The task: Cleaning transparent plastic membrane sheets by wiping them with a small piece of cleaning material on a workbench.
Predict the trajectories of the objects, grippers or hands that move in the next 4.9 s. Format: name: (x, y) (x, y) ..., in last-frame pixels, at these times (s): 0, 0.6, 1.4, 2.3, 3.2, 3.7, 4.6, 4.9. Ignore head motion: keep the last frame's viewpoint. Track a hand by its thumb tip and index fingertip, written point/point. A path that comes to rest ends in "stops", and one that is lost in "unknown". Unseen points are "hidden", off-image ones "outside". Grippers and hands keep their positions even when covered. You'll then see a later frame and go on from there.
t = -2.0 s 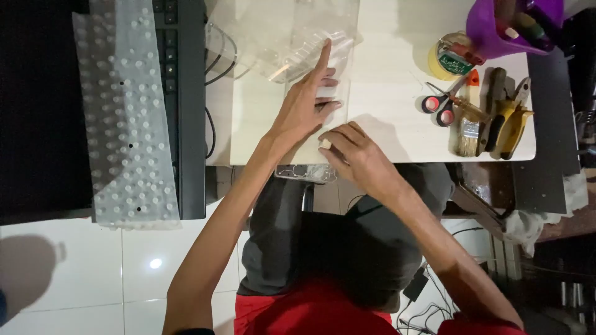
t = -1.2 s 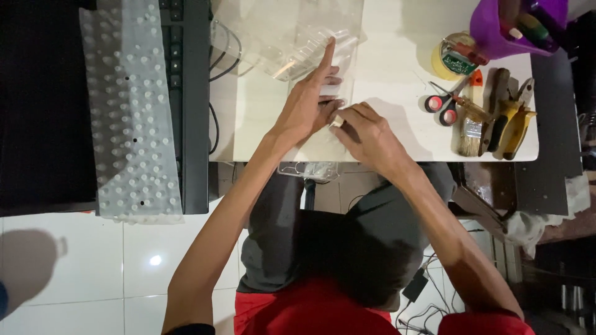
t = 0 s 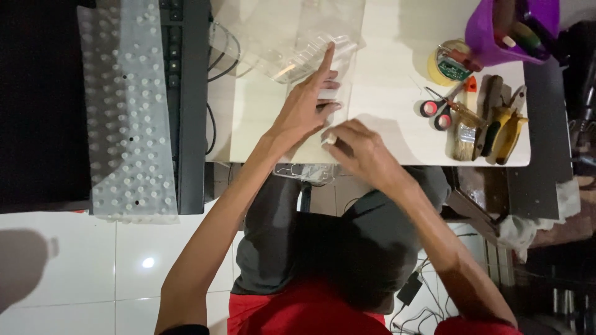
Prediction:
small white eraser: (330, 139) (336, 143) (342, 181) (345, 165) (346, 150) (365, 130) (357, 113) (357, 172)
transparent plastic membrane sheet: (320, 80) (320, 81) (320, 78) (323, 81) (322, 81) (325, 80) (324, 70) (323, 68)
left hand: (342, 107)/(331, 46) (340, 106)/(332, 47) (330, 80)/(329, 43) (333, 94)/(330, 44) (351, 120)/(335, 47) (356, 119)/(338, 51) (346, 102)/(338, 41) (345, 102)/(337, 39)
right hand: (327, 144)/(328, 133) (334, 151)/(332, 142) (342, 183)/(328, 168) (347, 170)/(338, 168) (346, 160)/(339, 149) (360, 138)/(358, 127) (356, 121)/(353, 114) (360, 175)/(350, 171)

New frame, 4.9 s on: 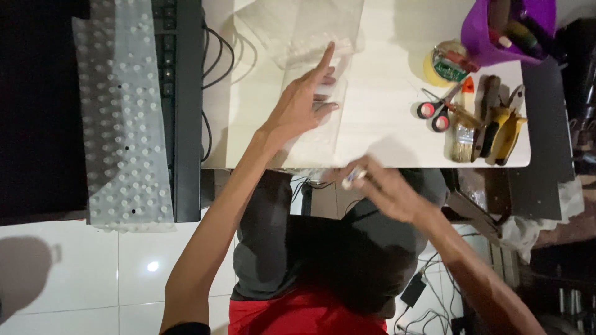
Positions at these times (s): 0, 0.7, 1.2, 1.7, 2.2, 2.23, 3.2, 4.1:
small white eraser: (352, 178) (338, 198) (342, 125) (344, 118) (342, 114) (342, 115) (356, 98) (347, 104)
left hand: (339, 108)/(330, 45) (338, 105)/(331, 47) (344, 111)/(332, 49) (345, 114)/(334, 50) (337, 105)/(331, 51) (336, 105)/(332, 52) (332, 104)/(338, 53) (328, 104)/(339, 56)
right hand: (356, 181)/(345, 177) (337, 202)/(339, 208) (340, 134)/(334, 116) (343, 124)/(344, 120) (341, 123)/(338, 110) (341, 124)/(339, 113) (351, 107)/(351, 96) (345, 115)/(342, 105)

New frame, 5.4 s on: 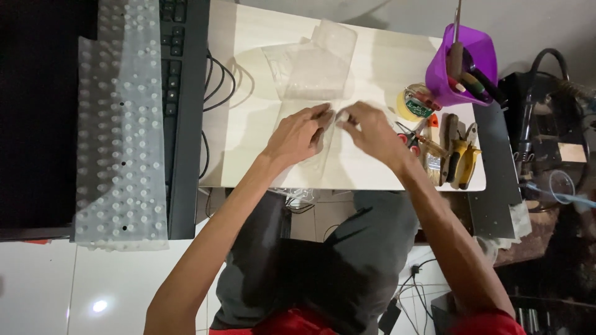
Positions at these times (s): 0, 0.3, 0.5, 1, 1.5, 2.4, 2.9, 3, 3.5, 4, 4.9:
small white eraser: (343, 117) (337, 127) (351, 114) (343, 107) (343, 112) (344, 112) (341, 135) (346, 114) (342, 129) (338, 149) (343, 146)
left hand: (324, 127)/(328, 127) (324, 131)/(323, 130) (326, 132)/(328, 129) (318, 132)/(319, 128) (320, 128)/(333, 114) (322, 128)/(334, 115) (323, 128)/(332, 120) (320, 129)/(334, 115) (324, 128)/(334, 116) (321, 129)/(333, 115) (312, 124)/(331, 110)
right hand: (339, 125)/(338, 114) (338, 131)/(335, 122) (346, 122)/(344, 112) (340, 117)/(341, 106) (342, 119)/(340, 110) (343, 120)/(341, 110) (340, 148)/(340, 138) (342, 123)/(344, 115) (342, 140)/(340, 132) (337, 155)/(333, 146) (338, 146)/(332, 122)

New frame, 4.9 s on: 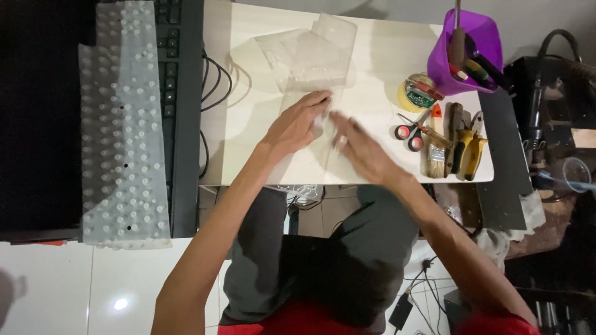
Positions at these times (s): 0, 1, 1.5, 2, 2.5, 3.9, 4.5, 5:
small white eraser: (340, 141) (336, 101) (341, 104) (342, 105) (342, 103) (335, 100) (339, 101) (332, 122)
left hand: (310, 121)/(329, 106) (317, 124)/(314, 100) (363, 178)/(369, 156) (349, 157)/(338, 133) (381, 170)/(381, 172) (310, 121)/(316, 109) stops
right hand: (335, 142)/(328, 117) (341, 88)/(335, 97) (339, 93)/(334, 102) (342, 89)/(336, 103) (339, 88)/(335, 102) (335, 94)/(332, 101) (337, 105)/(334, 99) (330, 128)/(330, 121)

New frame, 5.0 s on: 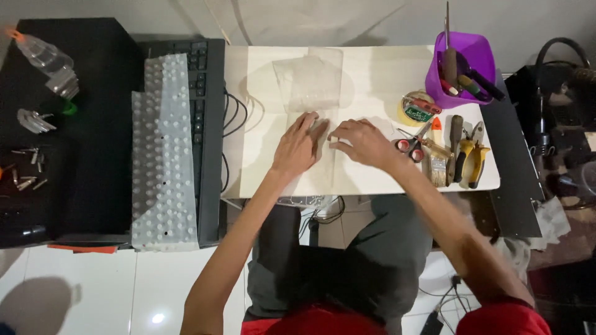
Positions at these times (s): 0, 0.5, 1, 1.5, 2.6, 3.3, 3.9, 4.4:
small white eraser: (333, 140) (334, 149) (337, 137) (338, 131) (337, 142) (339, 140) (340, 125) (342, 130)
right hand: (332, 145)/(332, 138) (332, 154)/(328, 144) (335, 140)/(331, 132) (336, 138)/(330, 134) (336, 147)/(334, 138) (339, 145)/(336, 137) (338, 131)/(338, 123) (339, 136)/(338, 127)

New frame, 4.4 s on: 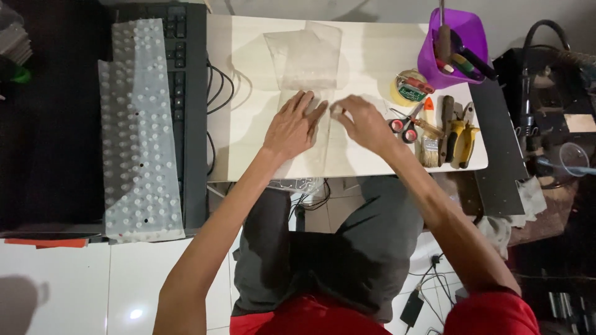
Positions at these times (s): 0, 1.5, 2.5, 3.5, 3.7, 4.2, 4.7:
small white eraser: (336, 110) (331, 127) (331, 134) (323, 105) (323, 107) (325, 110) (324, 102)
left hand: (316, 123)/(327, 105) (315, 122)/(326, 104) (315, 123)/(327, 104) (308, 126)/(308, 110) (339, 143)/(318, 105) (348, 175)/(350, 166) (377, 206)/(380, 181)
right hand: (333, 116)/(332, 107) (331, 133)/(327, 123) (331, 141)/(329, 134) (325, 95)/(324, 101) (324, 99)/(323, 103) (320, 101)/(321, 108) (322, 91)/(324, 102)

